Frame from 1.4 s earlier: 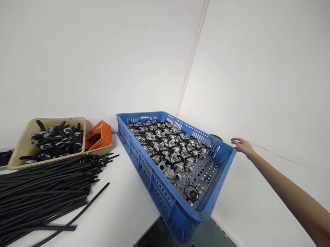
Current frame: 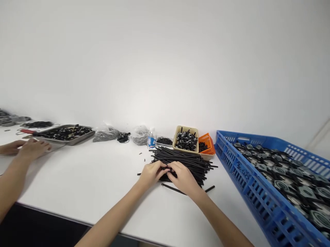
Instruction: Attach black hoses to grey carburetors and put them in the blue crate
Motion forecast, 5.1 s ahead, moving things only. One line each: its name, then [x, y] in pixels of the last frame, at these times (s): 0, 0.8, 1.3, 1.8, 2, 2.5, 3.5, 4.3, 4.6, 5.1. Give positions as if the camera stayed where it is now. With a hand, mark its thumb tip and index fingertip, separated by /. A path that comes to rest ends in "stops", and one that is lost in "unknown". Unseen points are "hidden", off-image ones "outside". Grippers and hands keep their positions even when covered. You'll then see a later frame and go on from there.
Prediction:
small black and grey carburetor part: [165, 169] [168, 176] [169, 174] [172, 176] [179, 185] hidden hidden hidden hidden hidden
left hand: [168, 170]/[165, 168] [170, 177]/[167, 175] [169, 174]/[166, 171] [173, 180]/[170, 177] [178, 182]/[175, 177] [183, 191]/[189, 177] [190, 204]/[195, 179] [188, 199]/[194, 177] [187, 197]/[193, 175] [186, 194]/[187, 171]
right hand: [169, 171]/[165, 169] [172, 179]/[167, 175] [174, 175]/[170, 171] [177, 183]/[176, 177] [184, 186]/[182, 182] [186, 187]/[183, 178] [187, 187]/[183, 170] [185, 187]/[185, 170] [185, 188]/[185, 171] [186, 187]/[184, 183]

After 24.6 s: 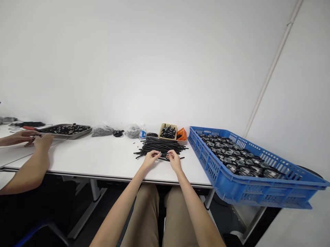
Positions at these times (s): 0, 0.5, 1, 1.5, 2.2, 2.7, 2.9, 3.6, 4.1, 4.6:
right hand: [168, 154]/[168, 153] [168, 154]/[167, 154] [168, 154]/[167, 157] [167, 154]/[167, 161] [168, 153]/[167, 158] [164, 157]/[163, 153] [167, 155]/[164, 154] [168, 153]/[168, 157] stops

